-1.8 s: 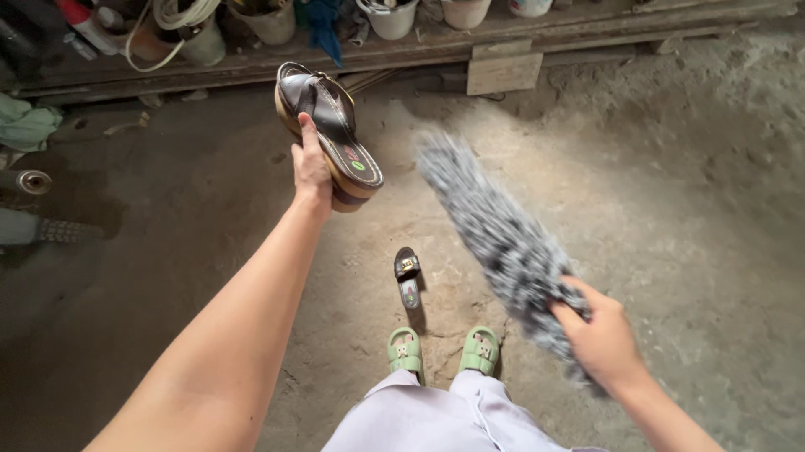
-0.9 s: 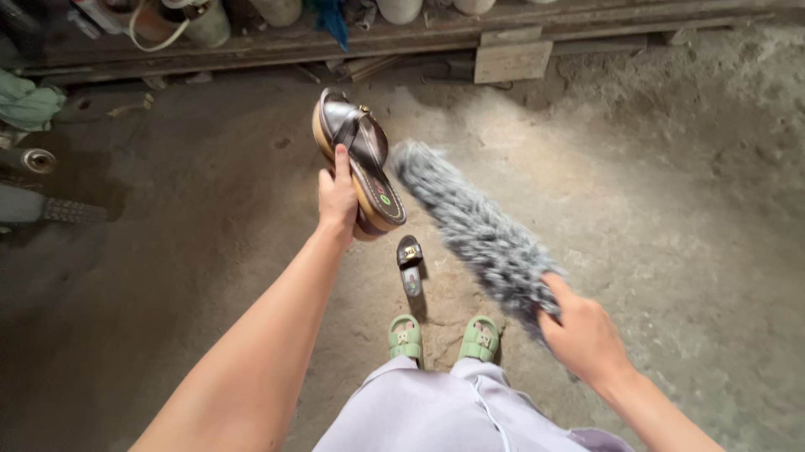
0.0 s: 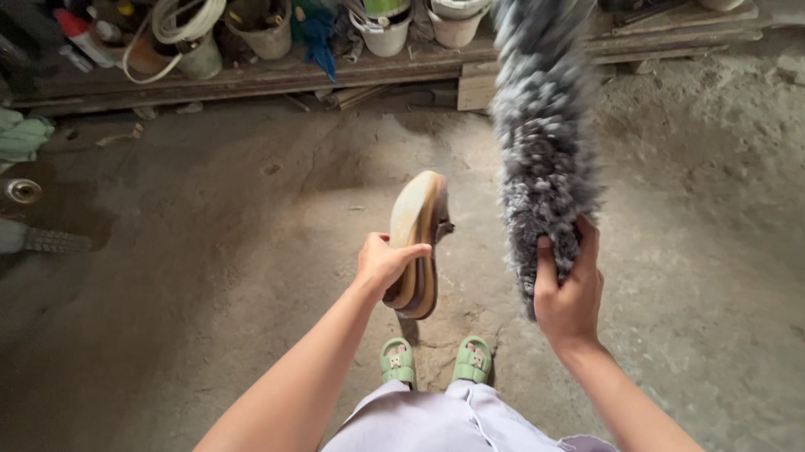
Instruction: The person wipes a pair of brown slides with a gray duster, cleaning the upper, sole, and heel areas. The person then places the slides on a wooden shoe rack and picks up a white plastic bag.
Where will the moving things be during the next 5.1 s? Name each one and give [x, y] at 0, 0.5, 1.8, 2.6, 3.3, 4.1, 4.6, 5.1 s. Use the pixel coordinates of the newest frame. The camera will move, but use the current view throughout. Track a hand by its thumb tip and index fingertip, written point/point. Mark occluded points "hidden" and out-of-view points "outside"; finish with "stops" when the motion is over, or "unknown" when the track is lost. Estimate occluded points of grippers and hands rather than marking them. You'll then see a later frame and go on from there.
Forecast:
brown slide with gold buckle: [419, 241] [421, 229] [434, 201] [450, 174] [498, 178] [495, 239] [504, 240] [522, 268]
fluffy gray duster: [547, 151] [686, 149] [524, 228] [502, 300] [587, 187] [608, 130] [492, 104] [437, 138]
left hand: [426, 249]/[387, 241] [425, 249]/[392, 228] [410, 184]/[450, 209] [458, 195]/[476, 195] [342, 137]/[337, 162] [421, 249]/[462, 173] [432, 254]/[468, 172] [440, 278]/[471, 201]
right hand: [542, 250]/[566, 226] [648, 230]/[681, 219] [553, 283]/[550, 285] [509, 240]/[486, 247] [587, 210]/[582, 209] [563, 218]/[571, 192] [514, 215]/[519, 200] [538, 229]/[533, 221]

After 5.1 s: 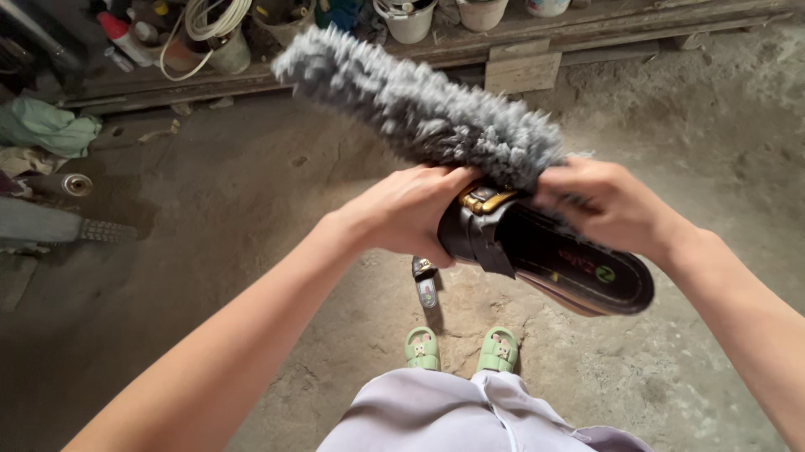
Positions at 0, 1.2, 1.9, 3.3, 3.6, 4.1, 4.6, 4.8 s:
brown slide with gold buckle: [528, 245] [392, 184] [359, 149] [413, 216] [413, 224] [431, 219] [401, 197] [398, 200]
fluffy gray duster: [434, 116] [585, 193] [739, 147] [508, 199] [616, 141] [625, 186] [658, 132] [485, 207]
left hand: [444, 260]/[473, 179] [363, 220]/[369, 136] [321, 211]/[291, 125] [406, 229]/[392, 251] [404, 233]/[393, 254] [394, 217]/[413, 246] [366, 187]/[422, 208] [362, 185]/[418, 208]
right hand: [545, 204]/[539, 196] [690, 181]/[686, 161] [688, 221]/[687, 217] [558, 294]/[562, 269] [584, 263]/[603, 244] [622, 224]/[661, 211] [590, 207]/[608, 193] [533, 290]/[536, 254]

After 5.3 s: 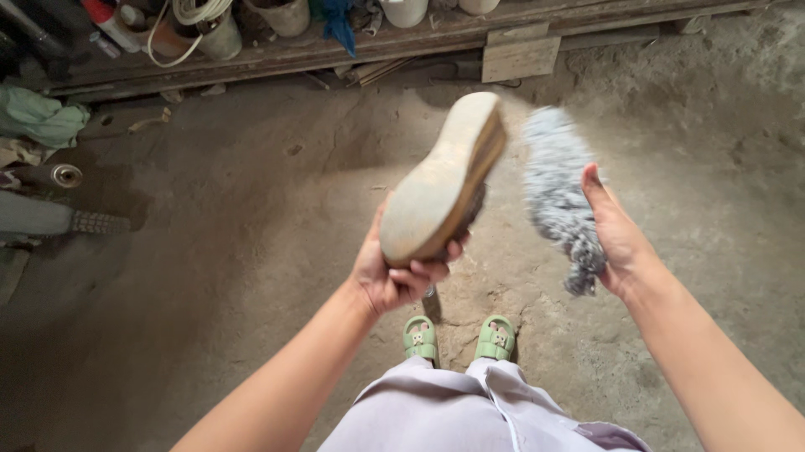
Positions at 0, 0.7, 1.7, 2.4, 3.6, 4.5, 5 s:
brown slide with gold buckle: [445, 182] [504, 164] [401, 166] [395, 184] [465, 214] [473, 206] [452, 173]
fluffy gray duster: [561, 195] [564, 203] [660, 106] [510, 201] [503, 186] [530, 283] [504, 269]
left hand: [391, 193]/[465, 224] [438, 238]/[433, 248] [377, 121]/[359, 156] [388, 145]/[346, 171] [428, 132]/[424, 136] [412, 178]/[423, 182] [448, 168]/[468, 169]
right hand: [595, 170]/[565, 179] [608, 145]/[571, 161] [608, 221]/[614, 201] [537, 276]/[554, 263] [509, 236]/[510, 232] [540, 221]/[505, 245] [503, 210]/[477, 228]

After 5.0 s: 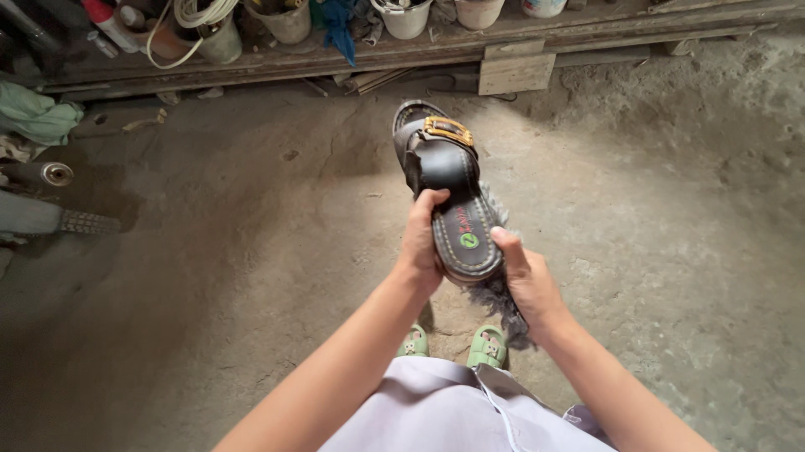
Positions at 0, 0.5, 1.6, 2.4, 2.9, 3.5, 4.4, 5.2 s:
brown slide with gold buckle: [448, 192] [372, 162] [388, 122] [355, 83] [365, 70] [292, 104] [345, 130] [360, 99]
fluffy gray duster: [496, 286] [540, 187] [483, 227] [447, 180] [439, 129] [535, 242] [464, 206] [442, 189]
left hand: [444, 187]/[462, 189] [360, 148]/[393, 155] [391, 116]/[383, 134] [354, 63]/[358, 93] [361, 55]/[366, 90] [254, 67]/[294, 92] [349, 107]/[337, 147] [358, 83]/[349, 118]
right hand: [497, 229]/[470, 246] [593, 261]/[599, 227] [537, 283]/[526, 256] [499, 226]/[480, 202] [472, 189]/[449, 178] [590, 282]/[588, 261] [521, 256]/[506, 234] [487, 254]/[479, 226]

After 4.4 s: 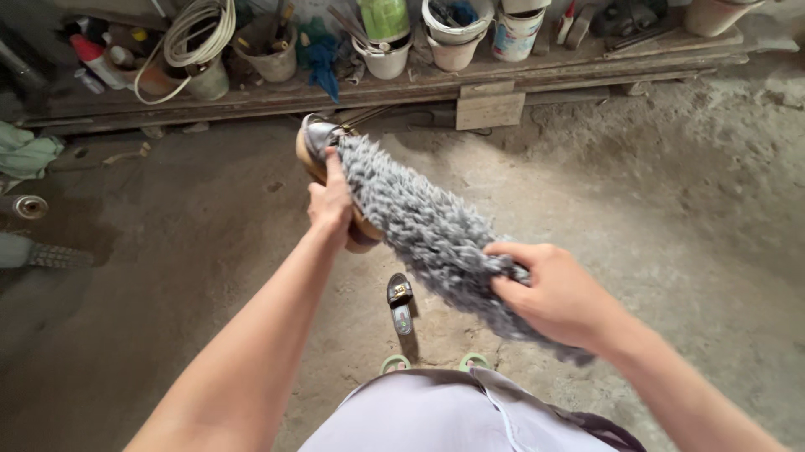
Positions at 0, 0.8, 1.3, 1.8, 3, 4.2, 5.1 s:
brown slide with gold buckle: [330, 169] [343, 141] [333, 165] [380, 204] [426, 240] [451, 326] [429, 354]
fluffy gray duster: [440, 239] [421, 222] [552, 246] [561, 145] [493, 305] [491, 357] outside
left hand: [333, 149]/[322, 185] [340, 128]/[334, 158] [305, 126]/[352, 164] [362, 158]/[392, 183] [426, 229]/[444, 241] [420, 313]/[410, 276] [421, 339]/[430, 322]
right hand: [494, 284]/[480, 264] [465, 283]/[457, 256] [597, 291]/[602, 272] [574, 240]/[580, 212] [512, 288]/[499, 299] [485, 369]/[481, 366] outside

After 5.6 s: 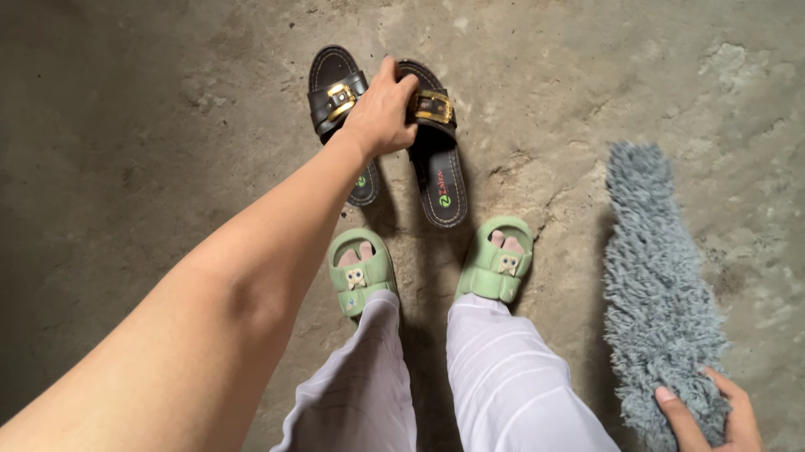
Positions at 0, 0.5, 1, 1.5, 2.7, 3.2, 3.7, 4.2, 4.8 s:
brown slide with gold buckle: [431, 142] [418, 144] [410, 139] [442, 155] outside hidden hidden hidden outside
brown slide with gold buckle: [342, 123] [342, 123] [335, 141] [344, 156] hidden hidden hidden hidden hidden
fluffy gray duster: [660, 295] [623, 292] [609, 296] outside hidden outside outside outside outside
left hand: [409, 129]/[409, 88] [405, 93]/[353, 71] [394, 153]/[382, 85] [410, 166]/[450, 102] unknown
right hand: [665, 393]/[701, 381] [640, 378]/[664, 366] [630, 378]/[655, 360] outside/[777, 404] unknown

